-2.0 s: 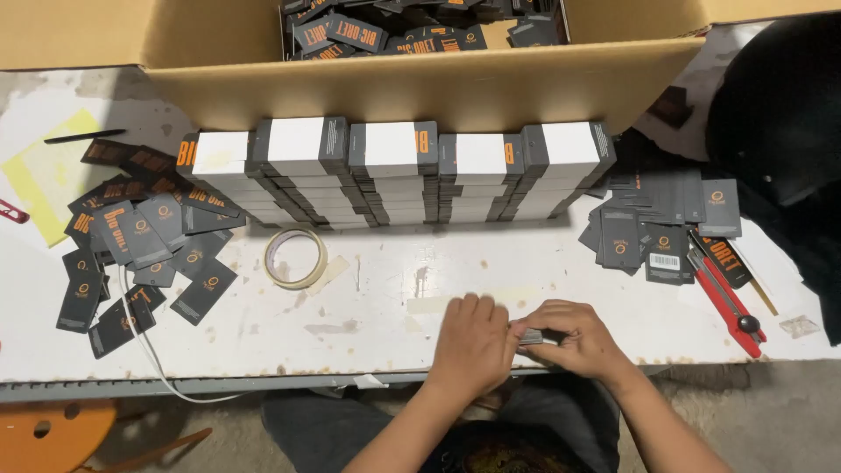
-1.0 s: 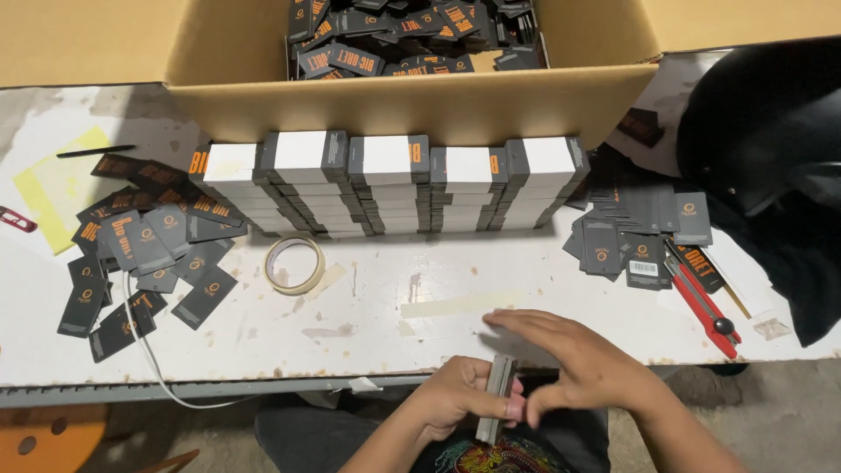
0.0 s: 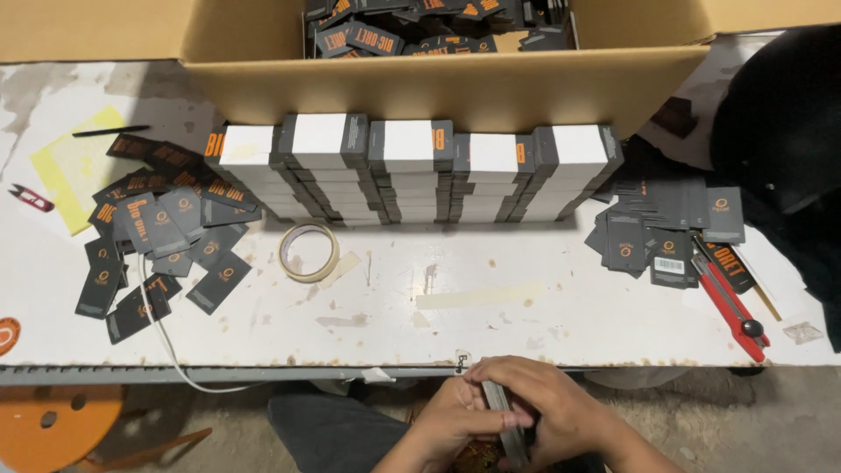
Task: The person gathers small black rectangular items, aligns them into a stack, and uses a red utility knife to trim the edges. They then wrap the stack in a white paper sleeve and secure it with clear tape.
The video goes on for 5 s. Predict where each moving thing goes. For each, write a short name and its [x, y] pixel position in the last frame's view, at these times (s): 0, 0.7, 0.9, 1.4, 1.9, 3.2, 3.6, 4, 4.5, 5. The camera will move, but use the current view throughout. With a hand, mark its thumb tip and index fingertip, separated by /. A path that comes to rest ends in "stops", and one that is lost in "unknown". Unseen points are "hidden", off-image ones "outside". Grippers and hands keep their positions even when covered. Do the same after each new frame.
stack of black cards: [505, 420] [485, 372] [487, 370] [484, 365] [477, 349] [481, 324] [484, 325] [489, 330] [497, 335] [502, 337]
small bunch of black cards: [675, 204] [687, 195] [675, 187] [699, 196] [527, 301] [517, 314] [518, 316] [518, 316] [524, 320] [567, 317]
left hand: [525, 422]/[526, 404] [502, 373]/[509, 360] [505, 372]/[508, 358] [502, 365]/[506, 352] [491, 343]/[494, 331] [509, 345]/[503, 315] [512, 347]/[506, 314] [516, 352]/[509, 307] [520, 356]/[508, 301] [524, 359]/[510, 305]
right hand: [493, 466]/[471, 379] [668, 206]/[705, 226] [661, 199]/[685, 196] [710, 203]/[716, 207] [539, 326]/[542, 308] [523, 342]/[525, 312] [525, 347]/[527, 312] [528, 344]/[526, 310] [536, 344]/[526, 315] [594, 323]/[585, 314]

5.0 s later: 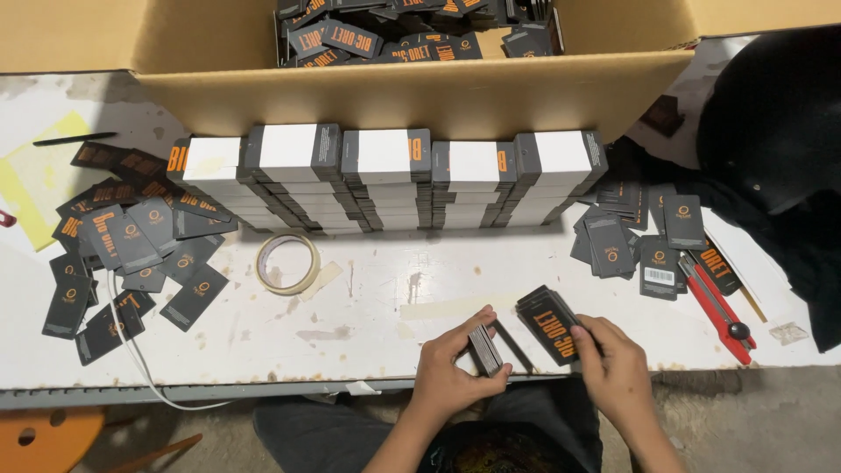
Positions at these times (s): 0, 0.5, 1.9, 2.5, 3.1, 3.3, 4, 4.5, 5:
stack of black cards: [485, 349] [470, 335] [443, 347] [436, 337] [441, 345] stops
small bunch of black cards: [552, 326] [532, 360] [470, 339] [486, 343] [490, 342] [491, 342] [510, 328] [485, 358] [481, 337]
left hand: [508, 371]/[493, 316] [499, 356]/[492, 315] [466, 348]/[476, 324] [445, 335]/[454, 314] [456, 349]/[456, 324] [460, 352]/[462, 324] [460, 345]/[459, 315] [465, 343]/[466, 324] [472, 348]/[472, 332]
right hand: [579, 331]/[571, 321] [562, 363]/[546, 347] [466, 365]/[471, 347] [516, 355]/[510, 337] [484, 358]/[490, 333] [483, 358]/[488, 349] [502, 336]/[497, 323] [482, 366]/[481, 353] [480, 350]/[469, 334]

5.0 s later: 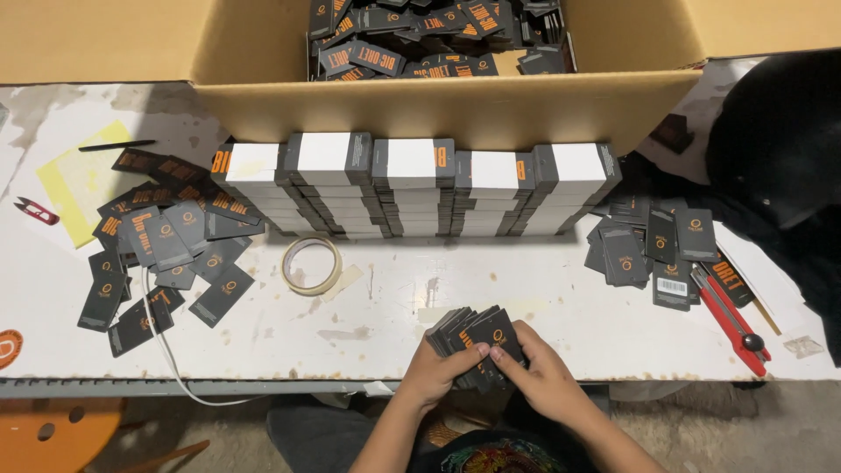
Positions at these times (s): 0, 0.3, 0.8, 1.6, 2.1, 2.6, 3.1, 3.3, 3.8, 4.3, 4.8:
stack of black cards: [459, 346] [460, 348] [456, 341] [472, 356] [459, 341] [443, 337] [450, 342] [449, 340] [463, 340] [476, 354] [491, 364]
small bunch of black cards: [497, 338] [518, 329] [531, 324] [505, 375] [524, 318] [508, 326] [512, 333] [504, 333] [485, 334] hidden hidden
left hand: [488, 347]/[488, 333] [477, 346]/[478, 329] [463, 327]/[476, 318] [486, 336]/[487, 356] [464, 323]/[479, 328] [456, 322]/[469, 316] [445, 318]/[472, 314] [437, 319]/[474, 307] [468, 335]/[479, 322] [503, 381]/[503, 321] [512, 353]/[510, 337]
right hand: [496, 350]/[484, 335] [517, 335]/[508, 321] [535, 330]/[529, 308] [516, 368]/[520, 369] [524, 325]/[514, 307] [511, 328]/[507, 313] [508, 331]/[498, 314] [505, 329]/[486, 317] [482, 340]/[485, 304] [464, 390]/[493, 319] [471, 421]/[524, 307]

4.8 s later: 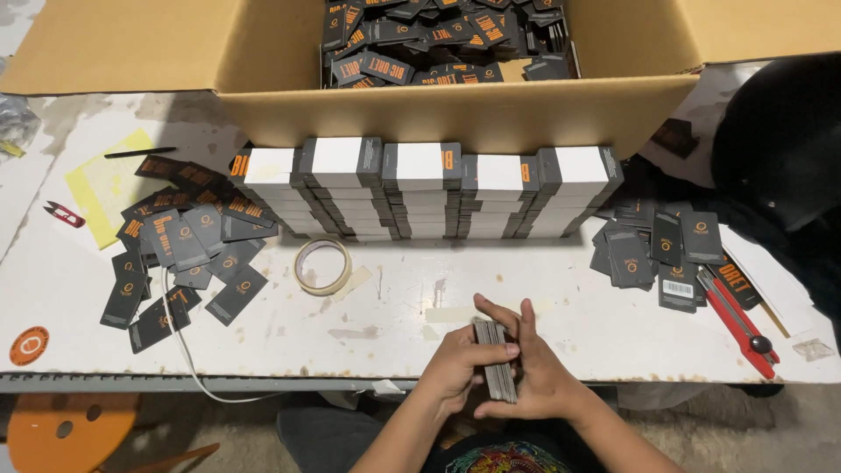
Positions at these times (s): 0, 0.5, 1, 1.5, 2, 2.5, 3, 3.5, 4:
stack of black cards: [495, 360] [498, 333] [499, 333] [496, 338] [497, 337] [497, 338] [497, 339] [507, 338] [517, 352]
red utility knife: [737, 323] [737, 323] [737, 323] [737, 323] [737, 323] [737, 323] [737, 323] [727, 321] [581, 353]
left hand: [517, 350]/[515, 335] [505, 373]/[509, 353] [497, 342]/[485, 325] [462, 350]/[482, 327] [464, 349]/[483, 323] [466, 337]/[481, 332] [465, 356]/[480, 342] [474, 356]/[492, 349] [487, 373]/[501, 359]
right hand: [476, 415]/[527, 304] [488, 398]/[501, 289] [499, 349]/[504, 319] [496, 362]/[509, 308] [498, 387]/[508, 300] [522, 343]/[512, 321] [592, 329]/[602, 289] [729, 336]/[738, 344] [595, 374]/[594, 343]

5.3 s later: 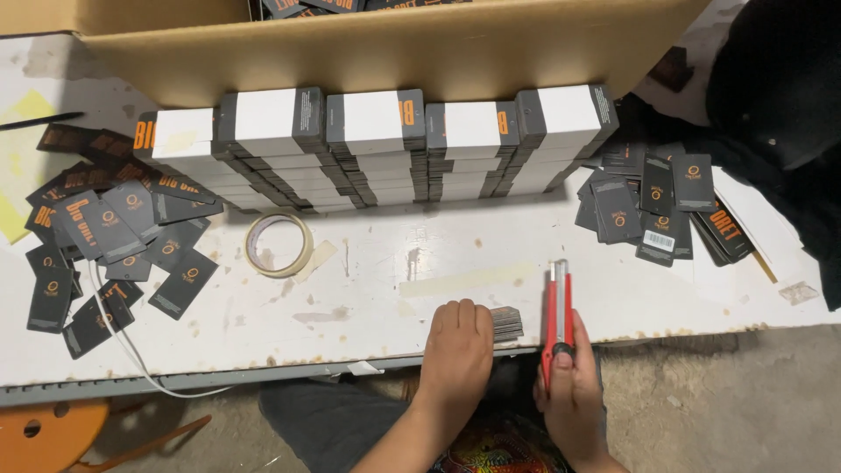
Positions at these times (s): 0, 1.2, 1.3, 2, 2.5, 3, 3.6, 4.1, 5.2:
stack of black cards: [495, 325] [484, 325] [481, 328] [481, 323] [485, 318] [469, 327] [464, 320] [453, 324] [461, 317]
red utility knife: [559, 326] [547, 322] [517, 319] [502, 308] [474, 326] [558, 305] [503, 320] [463, 309] [498, 300]
left hand: [461, 337]/[476, 340] [478, 338]/[478, 312] [482, 339]/[477, 314] [485, 331]/[475, 309] [479, 336]/[465, 322] [430, 339]/[441, 350] [457, 344]/[456, 310] [458, 341]/[460, 318] [456, 342]/[457, 309]
right hand: [562, 352]/[574, 311] [540, 368]/[567, 326] [517, 365]/[533, 323] [511, 354]/[520, 310] [488, 375]/[491, 334] [559, 351]/[574, 303] [506, 379]/[526, 330] [472, 369]/[479, 321] [503, 349]/[508, 304]

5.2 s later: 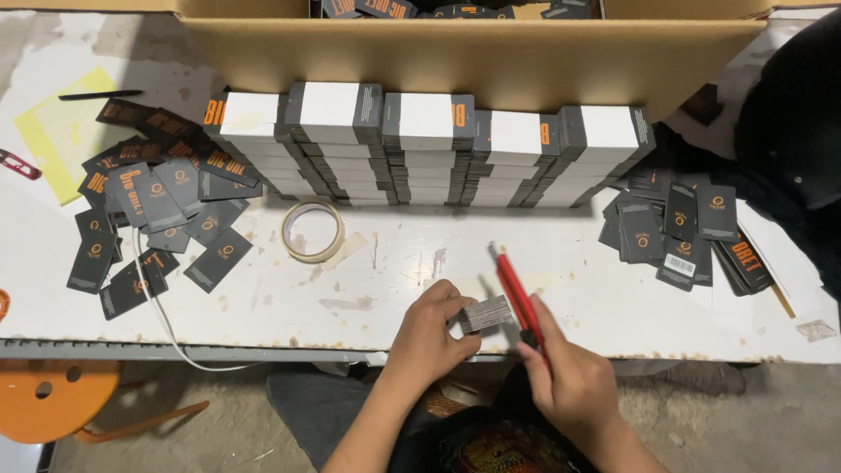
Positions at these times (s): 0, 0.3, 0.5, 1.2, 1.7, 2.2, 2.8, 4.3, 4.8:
red utility knife: [520, 302] [569, 265] [564, 265] [570, 269] stops
white paper sheets: [779, 260] [779, 260] [779, 260] [779, 260] [779, 260] [779, 260] [779, 260] hidden [596, 271]
right hand: [526, 347]/[536, 303] [569, 301]/[583, 267] [531, 321]/[558, 265] [519, 330]/[504, 303] [497, 326]/[490, 305] [505, 319]/[491, 301] [532, 368]/[554, 301] unknown

